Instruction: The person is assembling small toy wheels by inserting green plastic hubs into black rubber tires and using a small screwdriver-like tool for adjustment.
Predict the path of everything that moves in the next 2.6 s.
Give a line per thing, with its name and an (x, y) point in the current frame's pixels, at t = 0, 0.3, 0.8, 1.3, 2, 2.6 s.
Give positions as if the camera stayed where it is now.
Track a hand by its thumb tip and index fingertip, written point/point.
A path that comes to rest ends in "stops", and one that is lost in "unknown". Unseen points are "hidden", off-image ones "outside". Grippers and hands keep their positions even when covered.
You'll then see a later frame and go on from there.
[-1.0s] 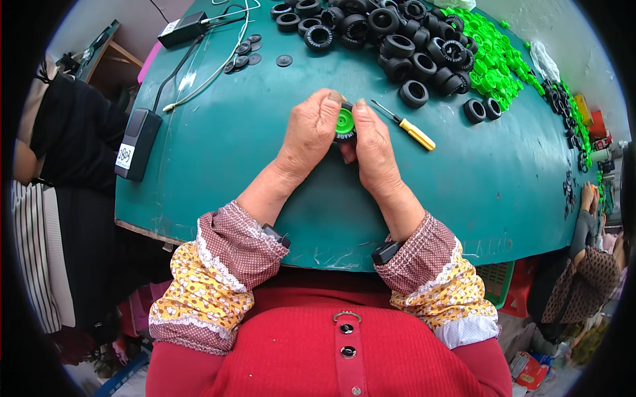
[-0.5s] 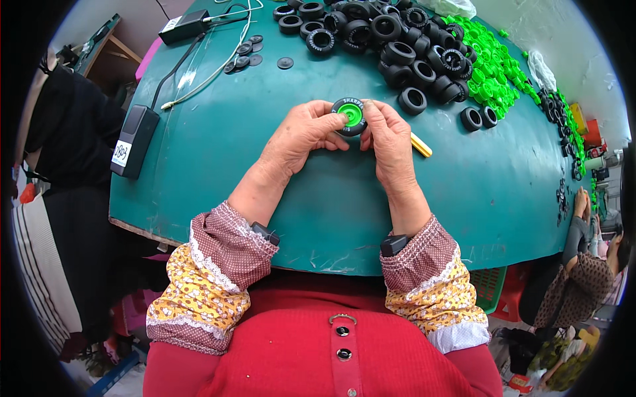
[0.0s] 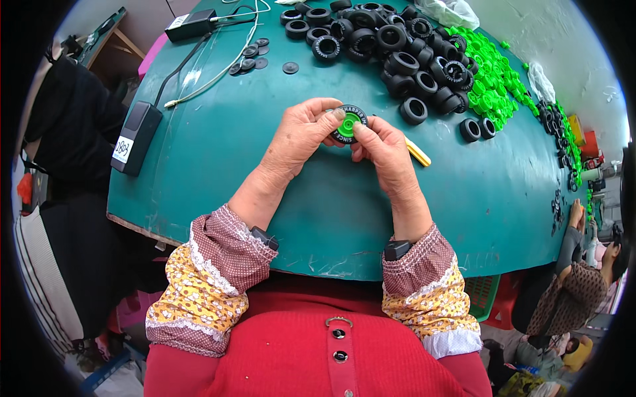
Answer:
black toy wheel with green hub: (348, 124) (346, 118) (348, 122) (345, 124) (341, 114) (318, 106)
small yellow-handled screwdriver: (408, 144) (408, 144) (408, 144) (408, 144) (408, 144) (389, 132)
left hand: (343, 110)/(346, 110) (336, 105)/(343, 107) (339, 107)/(348, 114) (336, 106)/(341, 123) (334, 98)/(342, 106) (318, 102)/(327, 90)
right hand: (356, 125)/(349, 128) (341, 131)/(344, 125) (351, 126)/(348, 129) (346, 128)/(344, 128) (336, 134)/(350, 117) (391, 137)/(392, 130)

